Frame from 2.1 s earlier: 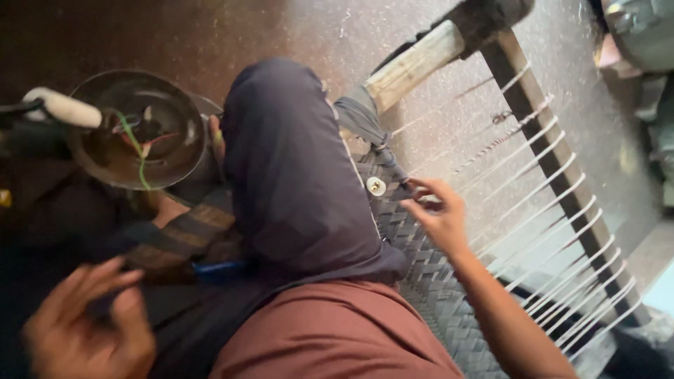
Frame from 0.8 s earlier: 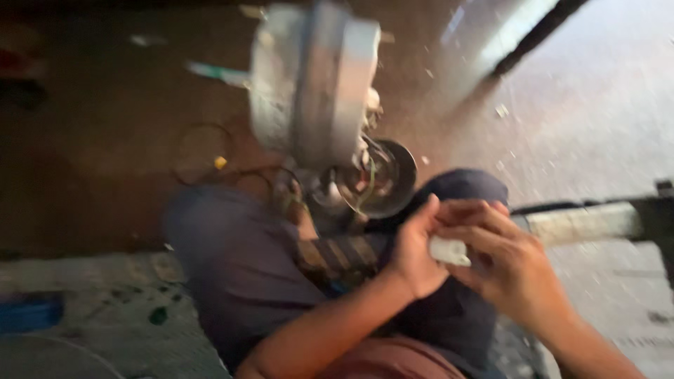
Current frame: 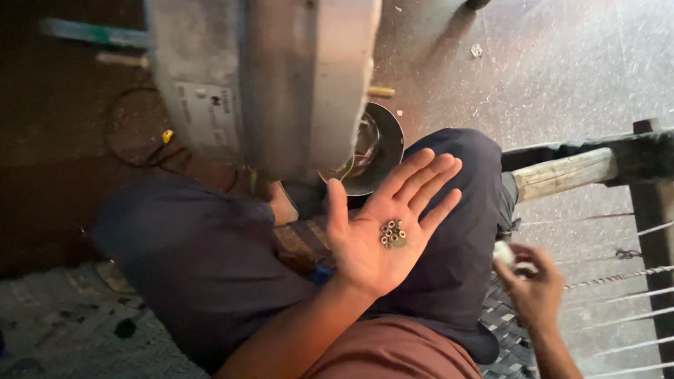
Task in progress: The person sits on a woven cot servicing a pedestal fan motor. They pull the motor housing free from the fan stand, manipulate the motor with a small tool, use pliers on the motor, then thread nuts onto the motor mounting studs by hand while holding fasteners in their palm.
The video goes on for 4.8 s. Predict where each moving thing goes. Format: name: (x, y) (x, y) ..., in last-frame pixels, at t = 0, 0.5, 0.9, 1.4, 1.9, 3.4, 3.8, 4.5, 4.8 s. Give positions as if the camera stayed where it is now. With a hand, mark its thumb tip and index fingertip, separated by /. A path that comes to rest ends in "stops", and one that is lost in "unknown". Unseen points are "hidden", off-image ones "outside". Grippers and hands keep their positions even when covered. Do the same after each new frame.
brass washer: hidden hidden hidden hidden (443, 218) (388, 83) (378, 92) (389, 192) (397, 188)
left hand: (327, 179)/(430, 156) (328, 185)/(422, 157) (320, 191)/(408, 164) (332, 182)/(416, 177) (359, 190)/(422, 175) (399, 177)/(404, 177) (398, 185)/(403, 186) (374, 182)/(376, 177) (383, 191)/(382, 182)
right hand: (496, 263)/(509, 247) (448, 265)/(456, 257) (391, 248)/(402, 229) (405, 250)/(411, 238) (450, 225)/(451, 212) (407, 93)/(410, 67) (394, 102)/(400, 80) (392, 202)/(398, 178) (407, 202)/(409, 188)

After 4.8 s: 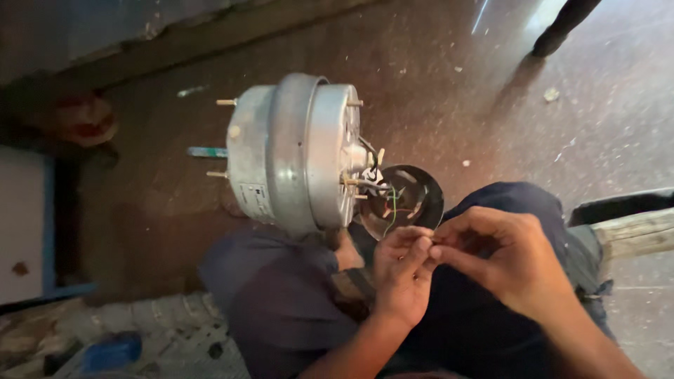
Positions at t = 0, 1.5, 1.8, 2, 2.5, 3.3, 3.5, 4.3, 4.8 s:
brass washer: (435, 240) (363, 199) (364, 199) (365, 198) (365, 199) (358, 194) (358, 195) (335, 190) (335, 190)
brass washer: hidden hidden hidden hidden hidden hidden hidden (431, 246) (437, 259)
left hand: (423, 243)/(423, 235) (418, 238)/(416, 217) (417, 232)/(416, 216) (414, 234)/(415, 217) (417, 236)/(415, 229) (412, 239)/(411, 218) (410, 236)/(410, 215) (418, 247)/(422, 239) (413, 261)/(419, 258)
right hand: (441, 254)/(444, 241) (368, 210)/(372, 193) (370, 210)/(374, 190) (369, 209)/(373, 189) (371, 209)/(372, 192) (362, 209)/(369, 188) (358, 206)/(365, 189) (439, 244)/(444, 233) (449, 266)/(448, 241)

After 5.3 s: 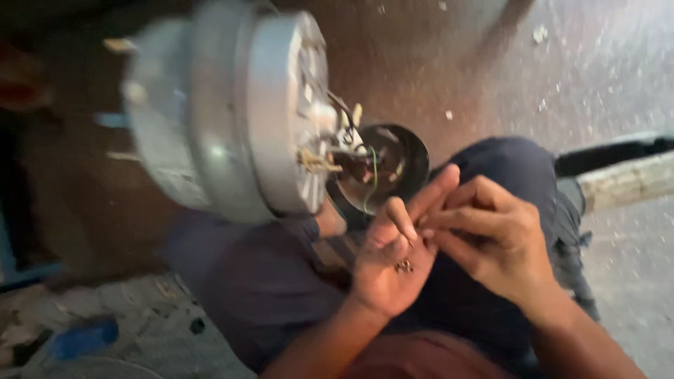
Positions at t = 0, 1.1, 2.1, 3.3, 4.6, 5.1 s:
handful of metal nuts and washers: (403, 266) (400, 250) (405, 248) (396, 236) (399, 238) (392, 236)
brass washer: (420, 227) (331, 51) (314, 51) (300, 63) stops
left hand: (399, 237)/(407, 235) (407, 216)/(410, 213) (414, 211)/(416, 210) (386, 202)/(405, 208) (386, 204)/(409, 215) (332, 199)/(397, 165)
right hand: (434, 236)/(433, 219) (335, 46)/(342, 41) (319, 56)/(327, 50) (401, 126)/(406, 126) (339, 117)/(340, 96) (431, 194)/(438, 179)

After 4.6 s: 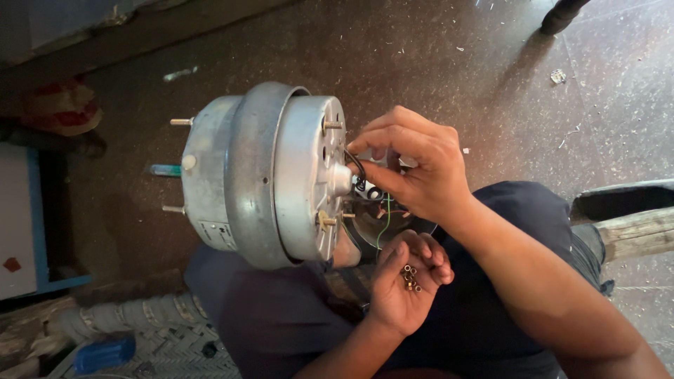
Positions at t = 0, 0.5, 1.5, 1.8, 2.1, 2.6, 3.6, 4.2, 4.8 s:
handful of metal nuts and washers: (410, 278) (402, 277) (397, 285) (395, 286) (395, 288) (396, 291) (398, 292) stops
left hand: (398, 244)/(421, 256) (347, 238)/(409, 209) (373, 243)/(410, 235) (371, 245)/(409, 243) (371, 246)/(412, 248) (371, 248)/(413, 250) (375, 249)/(420, 252) stops
right hand: (356, 165)/(357, 147) (441, 240)/(448, 227) (425, 236)/(437, 226) (372, 191)/(383, 184) (377, 190)/(390, 178) (382, 185)/(387, 171) (381, 186)/(387, 176) (369, 177)/(378, 181) (414, 206)/(386, 175)

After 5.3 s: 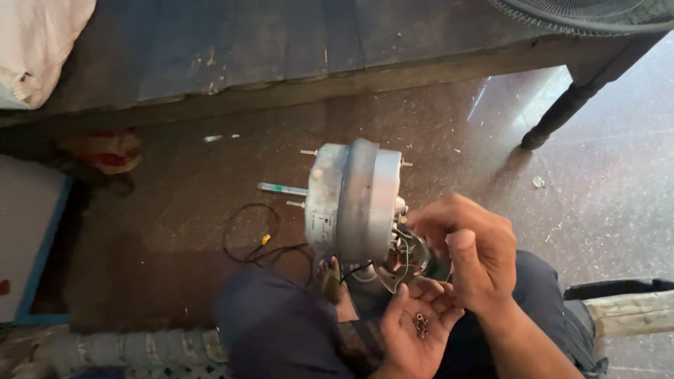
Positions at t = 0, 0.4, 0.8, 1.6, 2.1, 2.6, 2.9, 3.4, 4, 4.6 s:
right hand: (461, 231)/(417, 223) (459, 243)/(418, 212) (453, 238)/(413, 231) (409, 230)/(415, 217) (416, 228)/(421, 221) (410, 211)/(412, 226) (411, 225)/(414, 222) (414, 213)/(416, 223) (411, 203)/(417, 228) (411, 207)/(411, 237)

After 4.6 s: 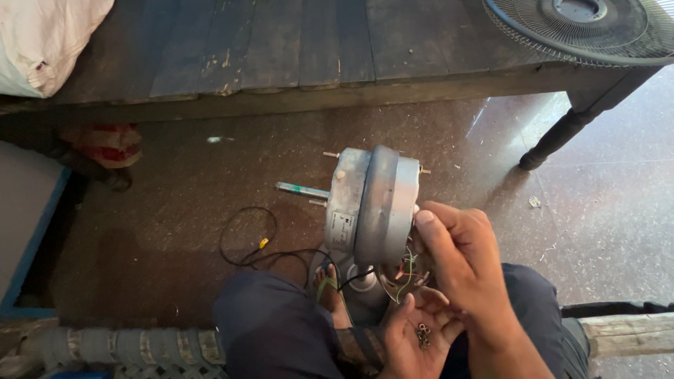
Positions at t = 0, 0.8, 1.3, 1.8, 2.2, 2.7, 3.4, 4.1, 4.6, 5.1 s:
handful of metal nuts and washers: (423, 335) (427, 338) (427, 338) hidden hidden hidden (406, 321) (408, 321) stops
left hand: (405, 295)/(439, 297) (413, 297)/(447, 304) (414, 298)/(448, 304) (390, 291)/(439, 284) (388, 286)/(432, 282) (382, 283)/(424, 278) (380, 284)/(409, 276) (382, 283)/(411, 274) (383, 284)/(414, 276) (386, 286)/(415, 280)
right hand: (424, 214)/(422, 243) (430, 225)/(434, 225) (434, 219)/(432, 230) (426, 355)/(415, 332) (425, 348)/(422, 337) (422, 334)/(416, 320) (411, 254)/(413, 247) (412, 244)/(409, 251) (421, 252)/(411, 256) (436, 257)/(413, 262)

